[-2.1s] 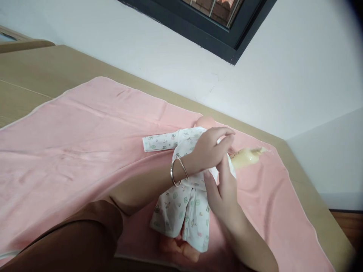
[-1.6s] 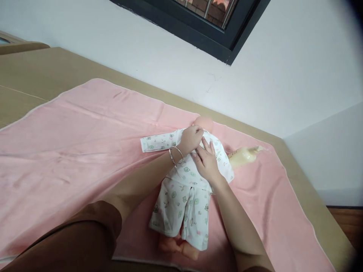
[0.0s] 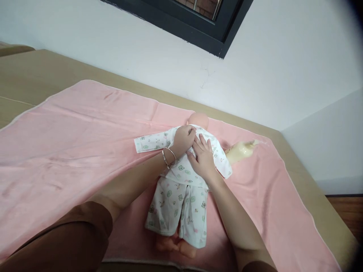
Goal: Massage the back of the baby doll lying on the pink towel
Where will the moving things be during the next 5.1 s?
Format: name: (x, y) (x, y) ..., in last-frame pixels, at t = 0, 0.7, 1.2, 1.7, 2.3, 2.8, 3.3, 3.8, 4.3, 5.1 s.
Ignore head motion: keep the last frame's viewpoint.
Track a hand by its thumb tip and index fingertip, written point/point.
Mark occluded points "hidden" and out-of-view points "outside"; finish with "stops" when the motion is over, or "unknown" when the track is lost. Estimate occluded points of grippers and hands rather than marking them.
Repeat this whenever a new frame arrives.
left hand: (194, 130)/(196, 134) (193, 131)/(197, 133) (193, 131)/(197, 132) (193, 130)/(197, 131) (193, 130)/(197, 131) (196, 130)/(199, 135) (197, 126)/(201, 127) (196, 127)/(200, 128) (193, 135)/(198, 131) (196, 137)/(196, 129)
right hand: (189, 152)/(188, 139) (189, 152)/(188, 139) (188, 152)/(188, 139) (189, 152)/(189, 139) (189, 152)/(189, 139) (189, 153)/(195, 135) (195, 151)/(207, 141) (196, 149)/(192, 136) (196, 148)/(200, 135) (198, 146)/(201, 134)

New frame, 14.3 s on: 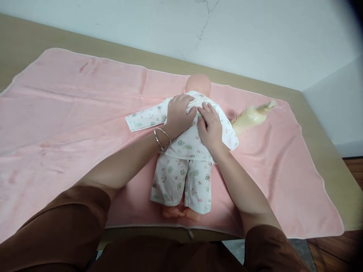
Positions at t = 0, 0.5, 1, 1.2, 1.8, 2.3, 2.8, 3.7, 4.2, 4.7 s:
baby doll in white patterned pajamas: (189, 144) (189, 143) (189, 143) (189, 144) (187, 145) (184, 145) (183, 152) stops
left hand: (192, 107)/(195, 101) (193, 108)/(195, 100) (196, 105)/(195, 101) (197, 106)/(196, 98) (195, 109)/(193, 96) (193, 107)/(193, 97) (235, 118)/(242, 127) unknown
right hand: (201, 118)/(195, 108) (201, 118)/(196, 108) (201, 117)/(196, 107) (196, 119)/(199, 102) (196, 119)/(201, 101) (194, 122)/(198, 107) (260, 130)/(246, 114) (242, 107)/(251, 95) (142, 242)/(137, 193) (178, 196)/(200, 128)

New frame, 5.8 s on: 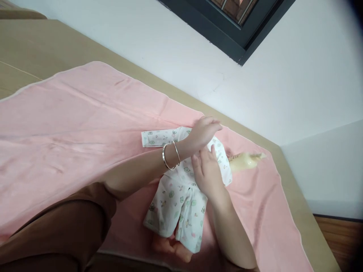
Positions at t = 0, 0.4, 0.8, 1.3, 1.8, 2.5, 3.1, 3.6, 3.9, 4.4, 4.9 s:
right hand: (197, 160)/(196, 143) (192, 151)/(187, 150) (195, 151)/(204, 138) (200, 148)/(208, 135) (201, 149)/(207, 138) (202, 147)/(202, 136) (203, 148)/(203, 137) (203, 148)/(203, 137) (203, 148)/(202, 137) (203, 148)/(203, 136) (200, 152)/(207, 140)

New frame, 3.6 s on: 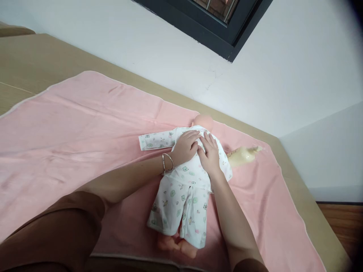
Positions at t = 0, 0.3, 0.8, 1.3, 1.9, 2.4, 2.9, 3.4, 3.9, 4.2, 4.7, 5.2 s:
left hand: (195, 141)/(203, 136) (195, 141)/(203, 137) (195, 142)/(203, 138) (197, 141)/(200, 132) (197, 139)/(198, 132) (197, 140)/(201, 136) (197, 140)/(200, 133) (198, 140)/(198, 130) (199, 141)/(201, 135) (197, 141)/(199, 131) stops
right hand: (199, 147)/(198, 136) (199, 147)/(198, 136) (200, 147)/(199, 136) (197, 151)/(203, 138) (197, 150)/(202, 137) (198, 148)/(204, 137) (200, 146)/(204, 133) (202, 143)/(208, 134) (202, 145)/(204, 136) stops

